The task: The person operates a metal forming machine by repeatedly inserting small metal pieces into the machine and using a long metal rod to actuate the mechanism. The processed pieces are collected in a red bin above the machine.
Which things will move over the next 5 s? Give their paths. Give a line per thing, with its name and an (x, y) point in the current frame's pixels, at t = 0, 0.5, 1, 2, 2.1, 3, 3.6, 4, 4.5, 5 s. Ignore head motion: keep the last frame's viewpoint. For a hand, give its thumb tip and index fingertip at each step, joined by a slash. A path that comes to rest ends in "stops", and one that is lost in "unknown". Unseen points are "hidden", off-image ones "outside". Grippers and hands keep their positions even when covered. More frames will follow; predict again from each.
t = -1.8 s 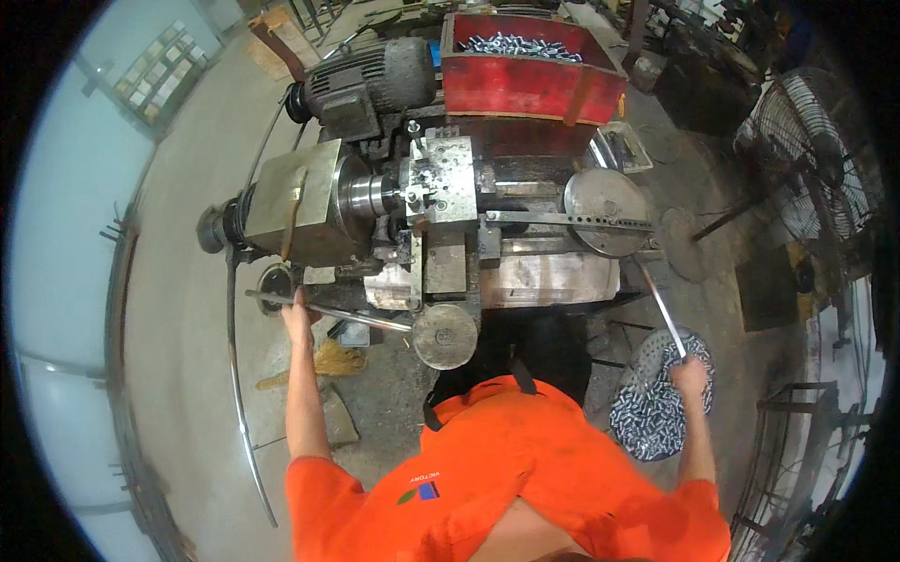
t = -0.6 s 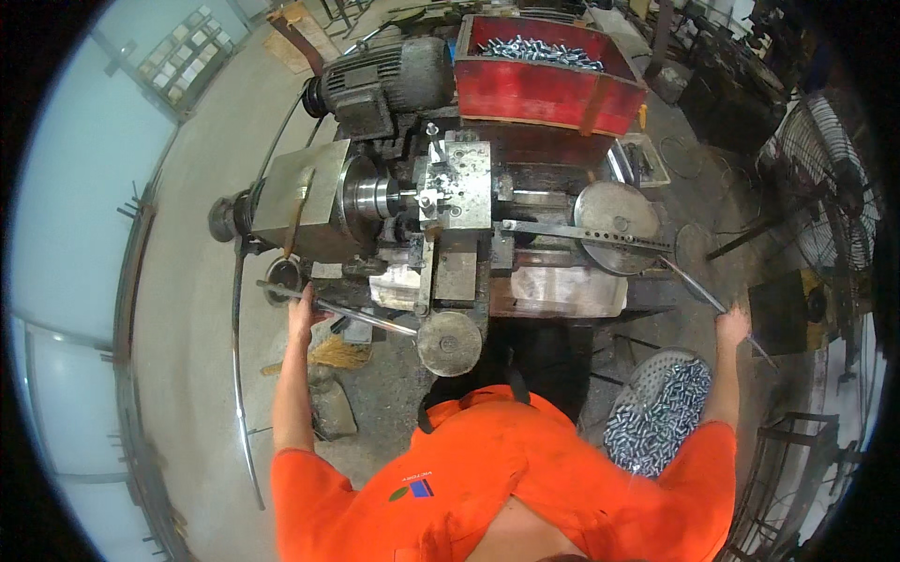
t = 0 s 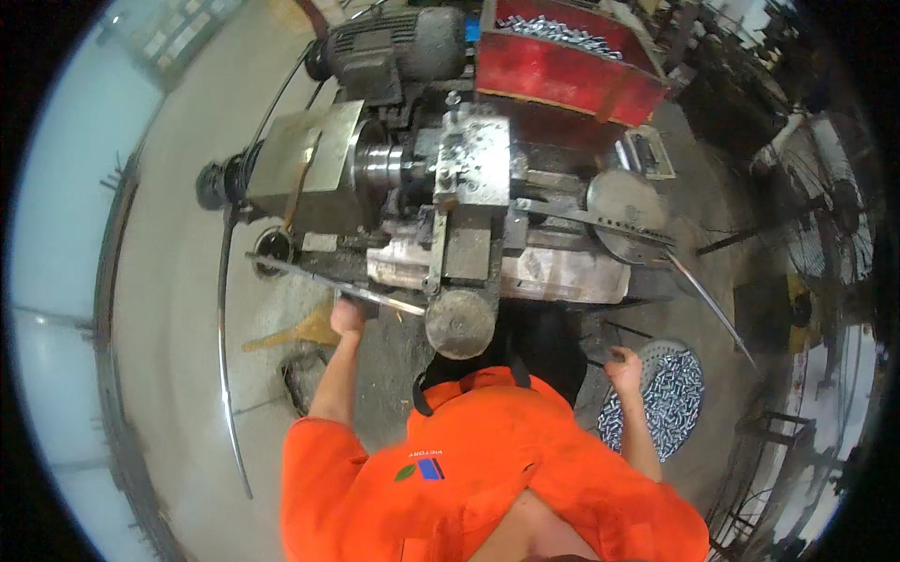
long curved clamping lever: (222, 330) (222, 330) (222, 330) (220, 342) (218, 339) (250, 337) (268, 327) (285, 318) stops
small metal piece: (422, 166) (422, 166) (422, 166) (420, 160) (420, 160) (498, 43) hidden hidden hidden hidden
small metal piece: hidden hidden hidden hidden hidden hidden hidden hidden (611, 390) (634, 357)
left hand: (359, 296)/(347, 305) (346, 316)/(337, 314) (372, 348)/(370, 335) (235, 365)/(225, 368) (231, 363)/(222, 367) (274, 359)/(265, 365) (374, 263)/(366, 259) (367, 254)/(360, 254) (360, 252)/(353, 252) (370, 257)/(366, 251)
right hand: (612, 362)/(616, 347) (617, 368)/(618, 356) (616, 358)/(614, 346) (426, 183)/(422, 177) (426, 183)/(424, 178) (506, 85)/(499, 56) (653, 321)/(657, 301) (630, 409)/(632, 403) (609, 395)/(612, 396) (628, 366)/(629, 358)

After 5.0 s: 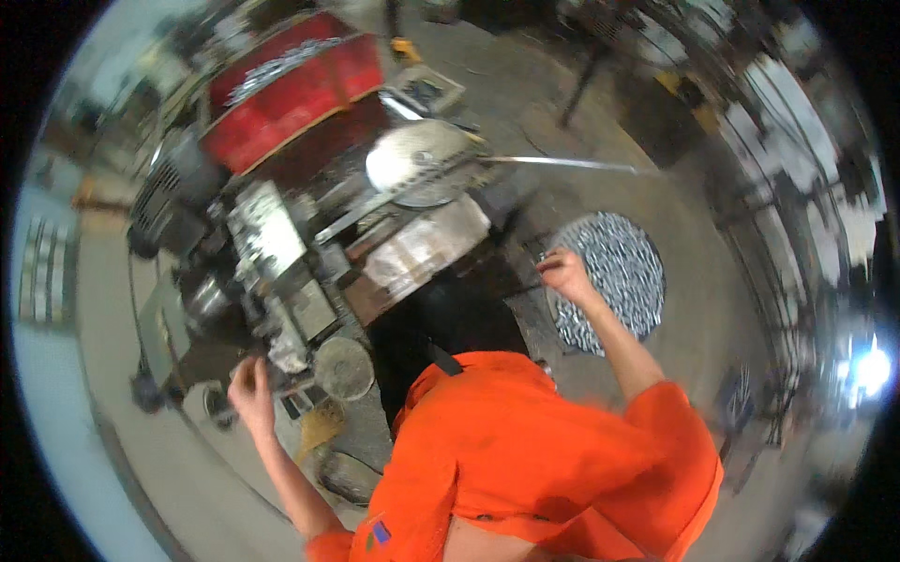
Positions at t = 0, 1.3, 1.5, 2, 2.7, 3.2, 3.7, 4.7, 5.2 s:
steel carriage feed lever: (565, 163) (565, 163) (565, 163) (565, 163) (565, 163) (591, 164) (548, 253) (588, 159) (585, 162)
long curved clamping lever: (232, 464) (232, 464) (234, 502) (218, 498) (228, 492) stops
small metal piece: (546, 266) (249, 259) (248, 261) (256, 252) (248, 266) stops
left hand: (258, 362)/(255, 359) (265, 499)/(262, 500) (278, 482)/(282, 491) (249, 516)/(245, 518) (304, 404)/(295, 403) (247, 412)/(246, 412) (234, 394)/(236, 392) (234, 392)/(245, 392) (302, 387)/(301, 403)
right hand: (545, 278)/(541, 270) (260, 273)/(257, 266) (259, 273)/(256, 271) (261, 270)/(261, 265) (477, 203)/(464, 188) (599, 181)/(602, 162) (569, 292)/(573, 286) (592, 168)/(600, 138) (532, 280)/(527, 259)

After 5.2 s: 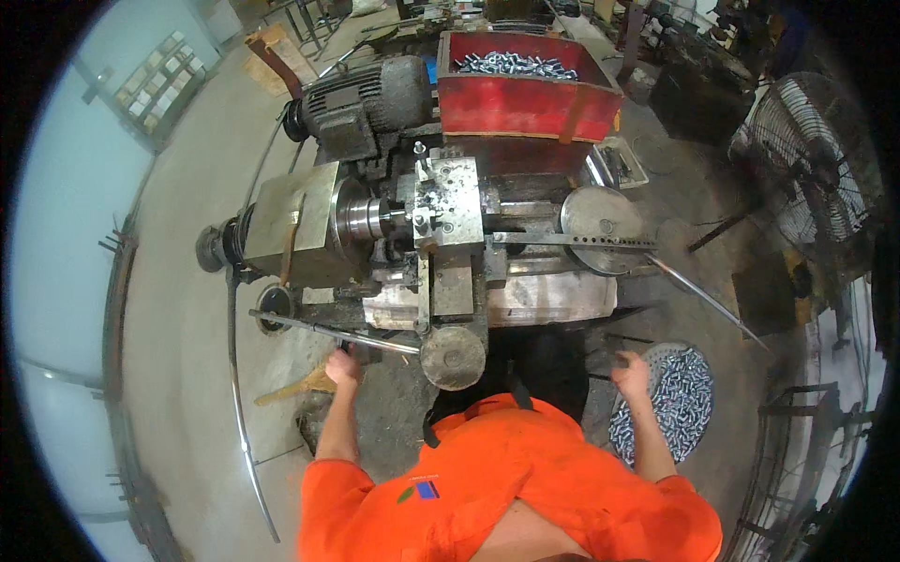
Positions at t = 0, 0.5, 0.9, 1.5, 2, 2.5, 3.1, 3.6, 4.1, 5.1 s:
long curved clamping lever: (235, 386) (235, 386) (234, 384) (240, 382) (258, 383) (262, 367) (262, 367) (262, 367) (262, 367) (280, 410)
small metal piece: (397, 215) (397, 215) (405, 210) (379, 217) (443, 143) hidden hidden hidden hidden hidden
small metal piece: hidden hidden hidden hidden hidden hidden (612, 407) (614, 343) (474, 309) (401, 207)
left hand: (357, 342)/(345, 354) (357, 352)/(345, 352) (244, 366)/(236, 358) (252, 387)/(242, 397) (274, 395)/(262, 400) (368, 309)/(361, 298) (364, 300)/(359, 302) (402, 294)/(398, 285) (473, 311)/(463, 321) (293, 427)/(280, 423)
right hand: (615, 371)/(620, 352) (617, 311)/(616, 296) (407, 227)/(406, 215) (394, 240)/(395, 225) (450, 155)/(454, 144) (622, 265)/(618, 240) (610, 415)/(614, 414) (612, 369)/(607, 353) (494, 345)/(476, 330) (408, 225)/(404, 218)

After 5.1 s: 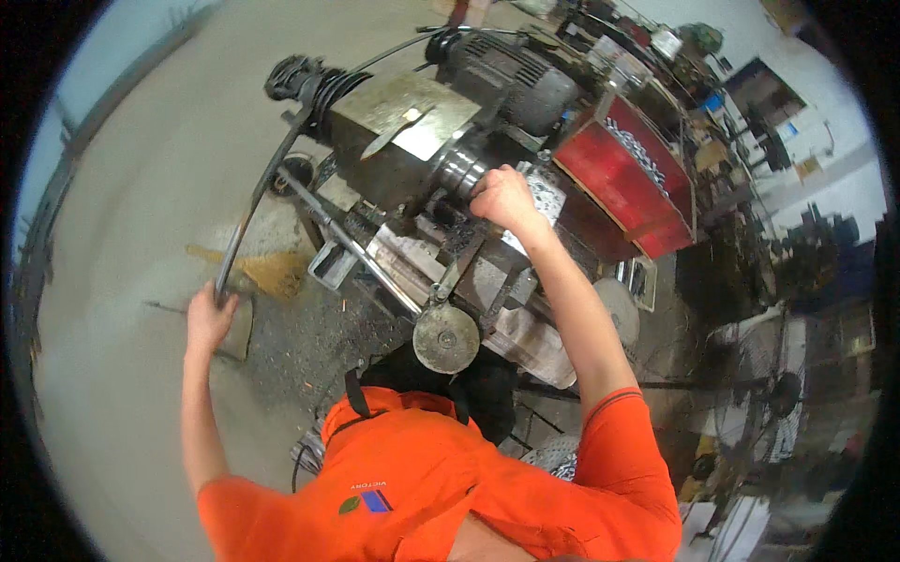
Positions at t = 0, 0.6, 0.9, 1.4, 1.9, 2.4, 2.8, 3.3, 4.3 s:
steel carriage feed lever: (641, 426) (641, 426) (641, 426) (638, 423) (576, 442) (559, 437) (622, 431) (645, 425) (645, 425)
long curved clamping lever: (225, 274) (181, 210) (200, 218) stops
left hand: (231, 300)/(220, 288) (155, 237)/(156, 228) (278, 246)/(269, 240) (304, 255)/(304, 243) (294, 287)/(291, 281) (289, 302)/(286, 300) (295, 264)/(289, 256) (334, 270)/(319, 267) (150, 232)/(158, 208)
right hand: (480, 203)/(478, 195) (487, 208)/(481, 200) (561, 280)/(562, 253) (628, 429)/(642, 420) (554, 474)/(562, 471) (528, 471)/(534, 463) (619, 450)/(635, 445) (586, 433)/(608, 421) (594, 349)/(603, 320)

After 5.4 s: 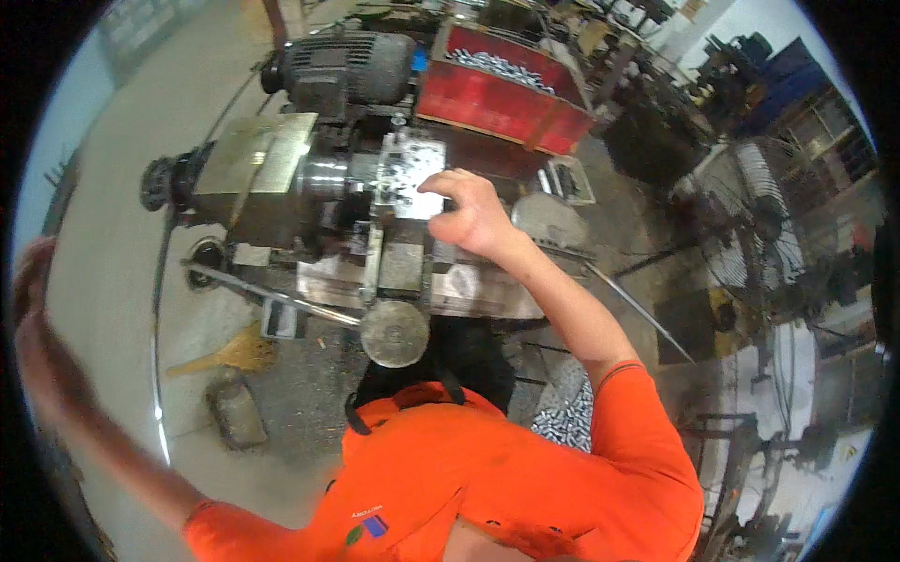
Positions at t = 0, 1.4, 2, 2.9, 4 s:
long curved clamping lever: (155, 337) (182, 355) (201, 306) stops
small metal piece: (361, 181) (430, 110) hidden hidden hidden
left hand: (39, 285)/(42, 253) (207, 388)/(197, 395) (293, 272)/(285, 271) (282, 263)/(274, 267) (318, 264)/(313, 262)
right hand: (439, 220)/(425, 191) (431, 129)/(435, 121) (498, 375)/(501, 355) (579, 388)/(582, 389) (546, 399)/(551, 397)

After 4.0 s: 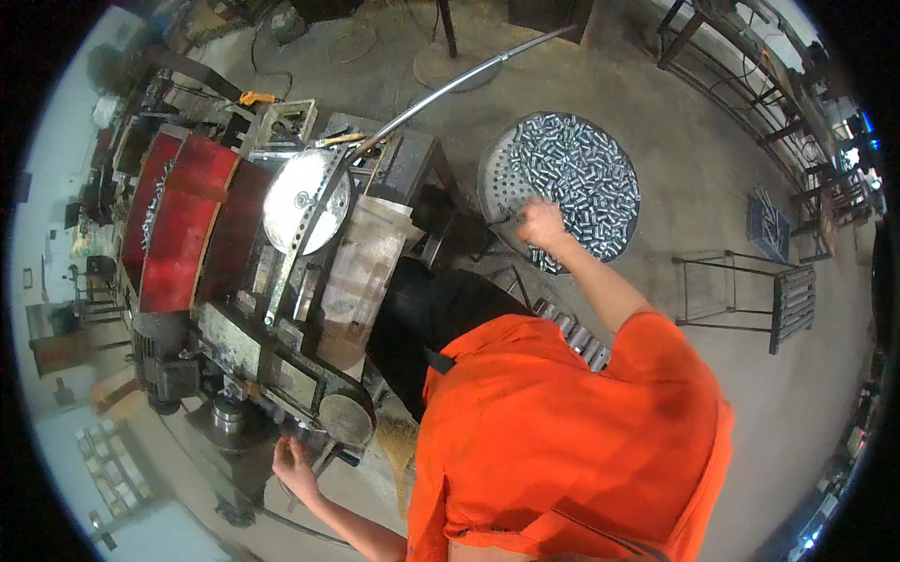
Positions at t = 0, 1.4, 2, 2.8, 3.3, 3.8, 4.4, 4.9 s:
steel carriage feed lever: (461, 79) (461, 79) (461, 79) hidden hidden hidden (450, 82) (509, 127)
long curved clamping lever: (302, 525) (302, 525) (302, 525) (366, 542) (369, 548) outside (348, 555) (348, 555)
small metal piece: (520, 215) (310, 400) (279, 450) (232, 376) (235, 388) (227, 404) stops
left hand: (291, 437)/(292, 436) (310, 399)/(327, 396) (279, 453)/(292, 454) (383, 547)/(376, 546) (397, 555)/(399, 557) (339, 553)/(334, 558) (358, 457)/(350, 457) (300, 477)/(314, 472)
right hand: (525, 229)/(529, 219) (344, 408)/(321, 412) (305, 441)/(294, 448) (243, 378)/(240, 372) (242, 384)/(237, 381) (238, 384)/(225, 392) (405, 118)/(387, 102) (528, 147)/(529, 131)

